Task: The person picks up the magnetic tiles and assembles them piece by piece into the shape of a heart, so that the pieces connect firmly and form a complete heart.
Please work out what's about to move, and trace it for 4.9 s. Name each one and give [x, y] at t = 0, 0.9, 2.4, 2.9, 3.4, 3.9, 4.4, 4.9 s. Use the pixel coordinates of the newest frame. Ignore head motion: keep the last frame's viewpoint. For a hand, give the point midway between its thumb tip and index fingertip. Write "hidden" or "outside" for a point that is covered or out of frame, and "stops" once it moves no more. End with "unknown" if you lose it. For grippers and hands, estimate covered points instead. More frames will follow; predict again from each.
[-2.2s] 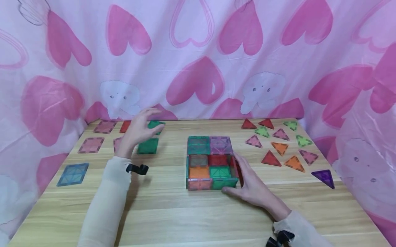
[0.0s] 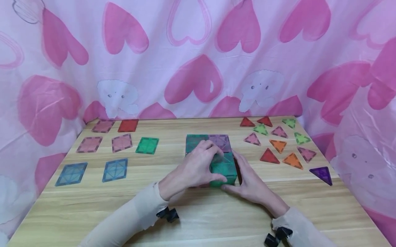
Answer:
multicolored magnetic tile box: [210, 161] [210, 161] [210, 161] [208, 160] [182, 143] [164, 129] stops
green square tile: [196, 142] [196, 142] [196, 142] [195, 143] [172, 127] [154, 115] stops
green square tile: [223, 163] [223, 164] [223, 164] [221, 162] [194, 142] [174, 127] [172, 127] [171, 126]
green square tile: [147, 145] [147, 146] [198, 165] [196, 163] [171, 144] [153, 129] stops
pink triangle tile: [252, 139] [252, 139] [252, 139] [252, 139] [252, 139] [252, 139] [245, 140] [239, 141]
left hand: [226, 167] [150, 137] [198, 170] [186, 164] [169, 150] [152, 139] [148, 138] [161, 137]
right hand: [226, 168] [226, 169] [226, 168] [223, 167] [196, 149] [182, 137] [239, 136] [237, 145]

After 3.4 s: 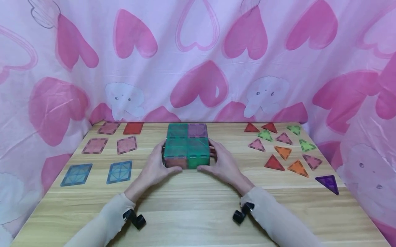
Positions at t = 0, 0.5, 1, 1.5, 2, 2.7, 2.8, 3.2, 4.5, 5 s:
multicolored magnetic tile box: [187, 146] [169, 132] stops
green square tile: [178, 130] [160, 118] stops
green square tile: [199, 146] [179, 130] stops
green square tile: [176, 147] [158, 132] stops
pink triangle tile: [257, 145] [257, 145] [250, 146] [244, 146] [223, 155] [213, 153] [213, 152] [213, 152] [207, 149] [206, 149]
red triangle tile: [273, 163] [273, 163] [273, 163] [273, 163] [273, 163] [265, 163] [264, 164] [258, 164] [217, 147] [216, 147]
red triangle tile: [251, 128] [251, 128] [251, 128] [251, 128] [251, 128] [251, 128] [251, 128] [251, 128] [250, 127] [239, 138]
left hand: [174, 153] [157, 142] [153, 140] [166, 140] [216, 154] [215, 151] [214, 150] [214, 151] [209, 150] [209, 150]
right hand: [201, 153] [187, 140] [243, 141] [242, 150] [234, 156] [265, 159] [263, 159] [256, 163] [248, 133] [238, 142]

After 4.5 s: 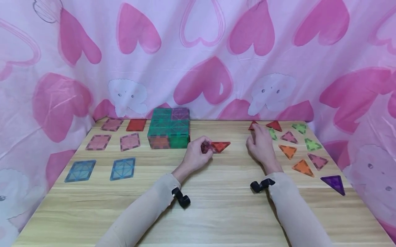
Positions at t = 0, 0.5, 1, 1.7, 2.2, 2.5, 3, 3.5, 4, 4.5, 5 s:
pink triangle tile: [210, 148] [210, 148] [210, 148] [212, 148] [213, 134] [203, 126] [197, 120] stops
red triangle tile: [220, 146] [220, 146] [220, 145] [222, 146] [222, 135] [211, 127] [204, 123] stops
red triangle tile: [254, 126] [243, 137] [244, 142] [232, 146] [232, 141] [219, 133] [212, 128] stops
orange triangle tile: [288, 151] [288, 151] [288, 151] [288, 151] [288, 151] [288, 151] [288, 151] [288, 151] [278, 149] [229, 158] [224, 162]
left hand: [212, 149] [212, 148] [212, 148] [212, 147] [206, 159] [205, 160] [205, 160] [205, 160] [205, 160] [214, 159] [226, 162]
right hand: [252, 131] [242, 141] [240, 145] [231, 150] [230, 143] [217, 133] [211, 129] [245, 139] [274, 155] [236, 162] [280, 156]

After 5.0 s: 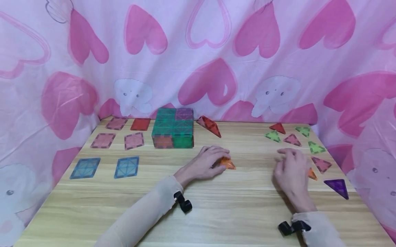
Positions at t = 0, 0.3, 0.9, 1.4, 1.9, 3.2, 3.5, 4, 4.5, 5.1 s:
orange triangle tile: [227, 163] [220, 158] [221, 158] [221, 159] [221, 157] [221, 157] [221, 157] [228, 157] [244, 136] [221, 123]
orange triangle tile: [311, 174] [301, 172] [283, 168] [259, 161] [232, 155] [232, 157] [231, 157] [238, 155] [253, 138] [229, 124]
lime green triangle tile: [273, 137] [273, 137] [273, 137] [273, 137] [273, 137] [266, 151] [244, 158] [251, 155] [263, 145] [237, 130]
left hand: [229, 163] [225, 158] stops
right hand: [283, 158] [301, 166] [283, 169] [261, 160] [232, 153] [263, 149] [242, 160] [248, 157] [264, 147] [239, 131]

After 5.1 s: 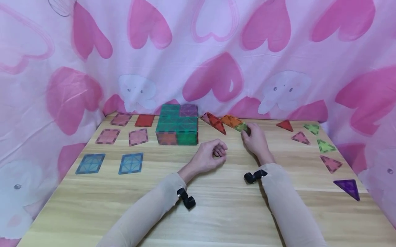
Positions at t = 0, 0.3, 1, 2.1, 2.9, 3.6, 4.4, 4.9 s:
red triangle tile: [285, 126] [285, 126] [285, 126] [247, 154] [234, 162] [226, 159] stops
pink triangle tile: [301, 138] [301, 138] [301, 138] [301, 138] [299, 138] [298, 148] [250, 153] [237, 157]
left hand: [227, 155] [228, 155] [227, 154] [229, 157] [231, 170] [230, 156] [230, 158] [230, 159]
right hand: [244, 129] [245, 128] [272, 131] [250, 160] [306, 142] [296, 147] [248, 155] [237, 159]

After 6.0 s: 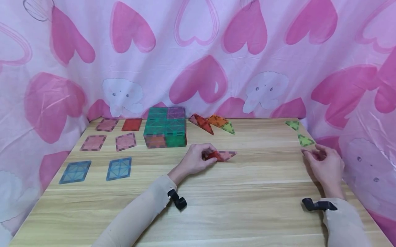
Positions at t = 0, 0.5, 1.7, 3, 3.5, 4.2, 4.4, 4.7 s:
red triangle tile: [215, 156] [215, 157] [215, 157] [254, 137] [244, 127] [233, 121] stops
pink triangle tile: [226, 155] [226, 155] [226, 156] [264, 140] [252, 130] [241, 124] stops
pink triangle tile: [311, 155] [304, 155] [237, 157] [274, 145] [261, 136] [248, 130] stops
right hand: [313, 149] [304, 154] [235, 161] [276, 148] [262, 137] [251, 129] [265, 127] [298, 135]

